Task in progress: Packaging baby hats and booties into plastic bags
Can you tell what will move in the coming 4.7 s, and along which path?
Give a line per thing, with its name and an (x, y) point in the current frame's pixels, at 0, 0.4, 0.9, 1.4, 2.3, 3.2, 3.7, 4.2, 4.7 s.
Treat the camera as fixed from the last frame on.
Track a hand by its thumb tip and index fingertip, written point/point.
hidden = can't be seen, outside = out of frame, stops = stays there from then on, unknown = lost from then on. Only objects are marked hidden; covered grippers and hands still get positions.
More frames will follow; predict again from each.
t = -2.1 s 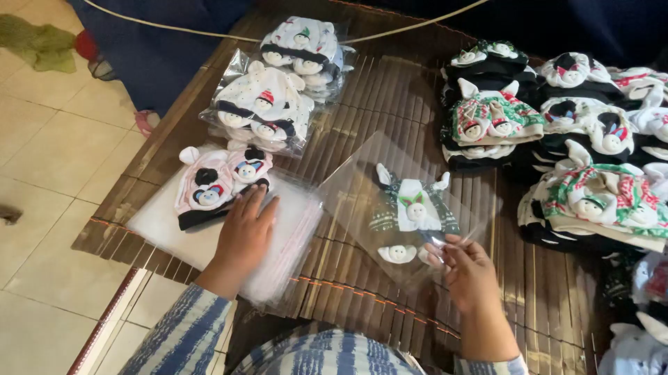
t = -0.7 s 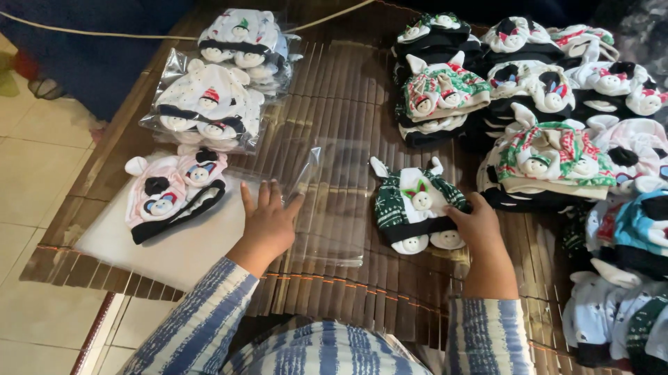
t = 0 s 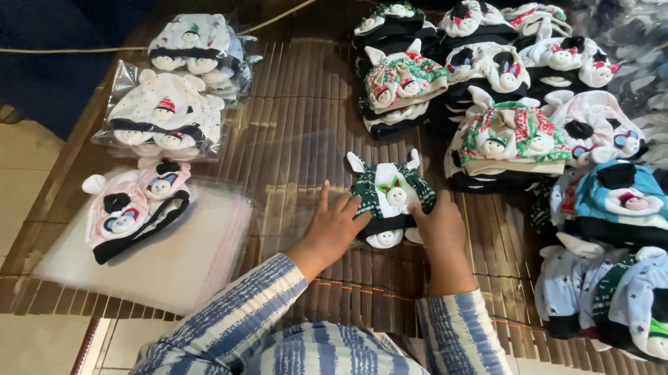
clear plastic bag: (297, 193) (297, 193) (297, 193) (305, 205) (292, 185) (293, 180) (292, 177) (304, 180) (316, 177)
dark green baby hat and booties set: (391, 203) (376, 190) (372, 190) (381, 193) (402, 191) (363, 227) (371, 240) (355, 269) (370, 241)
left hand: (356, 220)/(366, 214) (365, 215)/(376, 205) (363, 225)/(365, 214) (300, 275)/(298, 254) (303, 231)/(309, 226) (325, 235)/(323, 217) (315, 228)/(330, 212) (314, 220)/(319, 214) (331, 217)/(334, 215)
right hand: (413, 208)/(436, 204) (386, 213)/(397, 185) (374, 228)/(377, 197) (390, 220)/(394, 192) (416, 214)/(425, 189) (398, 271)/(397, 233) (401, 269)/(392, 235) (406, 302)/(378, 268) (394, 254)/(391, 226)

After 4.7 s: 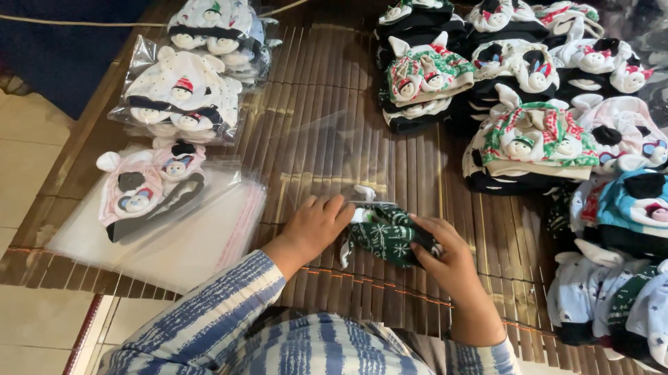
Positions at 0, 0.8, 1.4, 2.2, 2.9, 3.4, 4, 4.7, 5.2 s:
clear plastic bag: (336, 165) (336, 164) (349, 176) (358, 175) (353, 180) stops
dark green baby hat and booties set: (388, 233) (372, 220) (388, 214) (380, 194) (371, 193) (365, 197) (366, 189) (355, 167) (354, 163)
left hand: (348, 207)/(352, 205) (342, 210)/(351, 200) (352, 216)/(360, 207) (382, 234)/(389, 225) (383, 234)/(388, 228) (370, 237)/(369, 228) (376, 240)/(386, 223) (374, 240)/(387, 222) (367, 240)/(381, 222)
right hand: (411, 248)/(410, 219) (381, 238)/(393, 212) (401, 229)/(419, 213) (384, 229)/(400, 210) (384, 219)/(405, 191) (370, 248)/(375, 236) (360, 234)/(365, 199) (336, 212)/(337, 182) (341, 208)/(343, 180)

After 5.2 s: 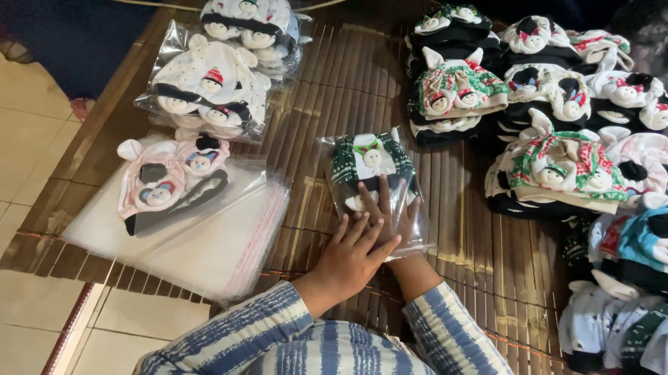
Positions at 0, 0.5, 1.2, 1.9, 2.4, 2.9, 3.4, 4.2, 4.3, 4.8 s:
clear plastic bag: (376, 194) (371, 196) (367, 199) (362, 209) (363, 210) stops
dark green baby hat and booties set: (374, 172) (369, 172) (366, 176) (368, 185) (368, 187) (370, 186) (373, 186) (368, 188) stops
left hand: (383, 252)/(400, 235) (325, 203)/(321, 180) (315, 190)/(311, 170) (367, 175)/(362, 144) (367, 178)/(359, 146) (368, 173)/(354, 142) (340, 162)/(347, 148) (314, 223)/(311, 215) (314, 227)/(314, 222) (317, 225)/(317, 219)
right hand: (355, 215)/(359, 187) (423, 276)/(406, 272) (420, 227)/(420, 225) (377, 172)/(381, 149) (375, 175)/(379, 153) (375, 171)/(392, 149) (404, 170)/(416, 157) (415, 240)/(415, 239) stops

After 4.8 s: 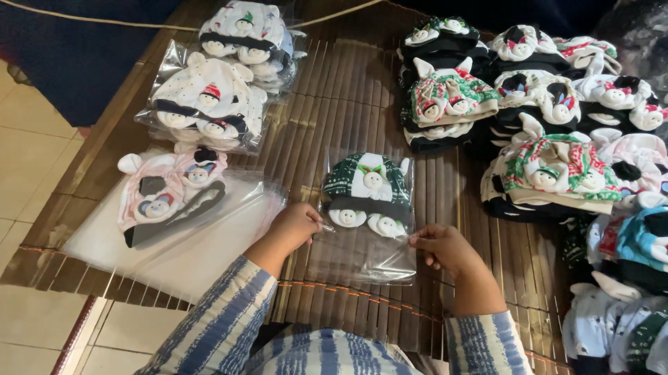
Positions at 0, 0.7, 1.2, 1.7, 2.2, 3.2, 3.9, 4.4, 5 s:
clear plastic bag: (367, 216) (367, 215) (368, 215) (367, 215) (379, 189) (380, 196) stops
dark green baby hat and booties set: (368, 193) (368, 190) (369, 190) (368, 191) (380, 184) (380, 196) stops
left hand: (318, 228)/(318, 223) (318, 229)/(315, 211) (315, 218)/(315, 201) (316, 228)/(313, 203) (318, 201)/(329, 179) (324, 221)/(328, 202) (382, 184)/(382, 157) (380, 184)/(381, 158) (378, 190)/(379, 162)
right hand: (414, 242)/(415, 239) (414, 239)/(414, 236) (420, 236)/(418, 234) (415, 240)/(414, 236) (433, 221)/(437, 213) (433, 236)/(435, 229) (387, 182)/(394, 162) (385, 184)/(391, 162) (384, 188)/(391, 168)

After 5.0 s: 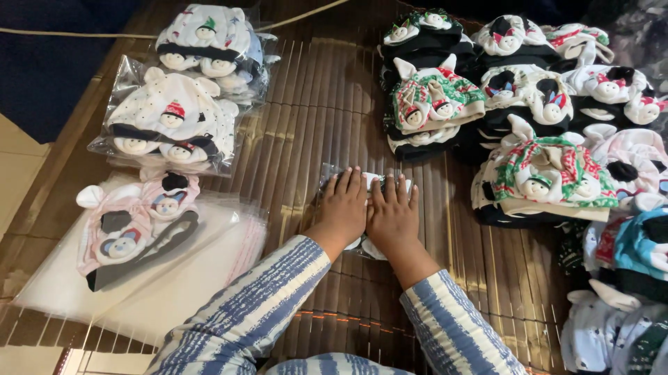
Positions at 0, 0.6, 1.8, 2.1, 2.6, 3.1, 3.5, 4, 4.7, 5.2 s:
left hand: (364, 204)/(364, 175) (365, 203)/(365, 175) (367, 202)/(366, 173) (366, 205)/(363, 176) (203, 156)/(190, 134) (196, 166)/(193, 138) (189, 152)/(188, 131) (192, 159)/(187, 132) (329, 221)/(305, 208) (332, 218)/(325, 220)
right hand: (370, 203)/(377, 180) (373, 206)/(373, 175) (369, 204)/(372, 177) (368, 207)/(369, 179) (364, 204)/(370, 178) (364, 204)/(370, 179) (363, 203)/(370, 180) (368, 201)/(376, 174) (355, 270)/(352, 224) (358, 269)/(354, 239)

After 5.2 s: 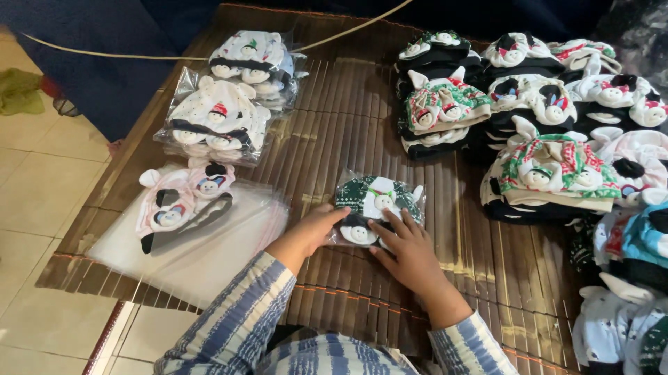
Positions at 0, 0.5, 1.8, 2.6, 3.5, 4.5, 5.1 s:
clear plastic bag: (376, 210) (376, 216) (221, 127) (215, 123) stops
dark green baby hat and booties set: (377, 209) (376, 216) (225, 128) (215, 123) stops
red, green and white baby hat and booties set: (447, 104) (447, 104) (447, 104) (447, 104) (448, 105) (436, 67) (387, 197)
left hand: (349, 206)/(343, 211) (348, 211)/(338, 203) (236, 96)/(222, 73) (261, 113)/(241, 83) (363, 182)/(349, 161) (362, 178)/(349, 157) (349, 178)/(359, 159)
right hand: (372, 251)/(368, 223) (368, 254)/(368, 220) (383, 245)/(384, 217) (377, 241)/(383, 214) (434, 115)/(480, 120) (437, 77)/(485, 44) (378, 209)/(411, 202)

